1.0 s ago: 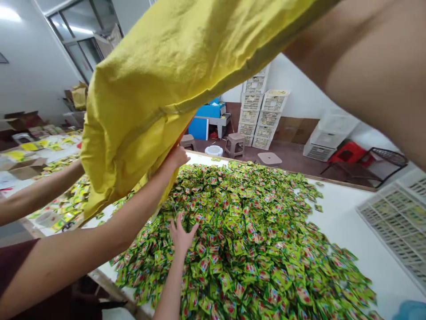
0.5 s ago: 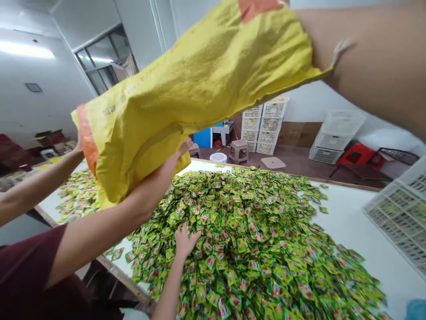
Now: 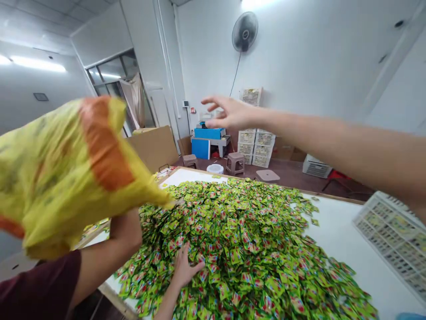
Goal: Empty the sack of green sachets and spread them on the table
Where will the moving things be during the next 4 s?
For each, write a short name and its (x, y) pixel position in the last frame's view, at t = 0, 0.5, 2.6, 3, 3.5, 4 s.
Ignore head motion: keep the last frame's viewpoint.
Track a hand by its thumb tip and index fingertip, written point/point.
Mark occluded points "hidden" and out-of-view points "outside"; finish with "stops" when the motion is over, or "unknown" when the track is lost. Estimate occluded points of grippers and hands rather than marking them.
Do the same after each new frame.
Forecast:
pile of green sachets: (233, 249) (213, 233) (203, 223) (203, 220) (206, 220) (204, 227)
left hand: (201, 262)/(189, 243) (183, 233)/(166, 226) (178, 200)/(176, 189) (184, 201)/(180, 192) (187, 199)/(184, 190) (193, 209)/(191, 202)
right hand: (208, 127)/(203, 104) (233, 223)/(242, 212) (191, 207)/(198, 199) (201, 196)/(203, 193) (210, 198)/(216, 191) (238, 213)/(242, 210)

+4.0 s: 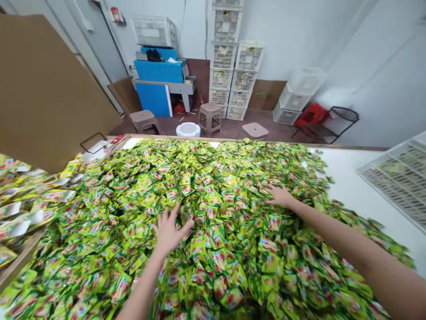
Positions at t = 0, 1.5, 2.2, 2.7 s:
pile of green sachets: (203, 222) (232, 263) (244, 240) (246, 249)
right hand: (260, 200)/(260, 190) (259, 286)/(258, 248) (288, 223)/(293, 215) outside/(335, 286)

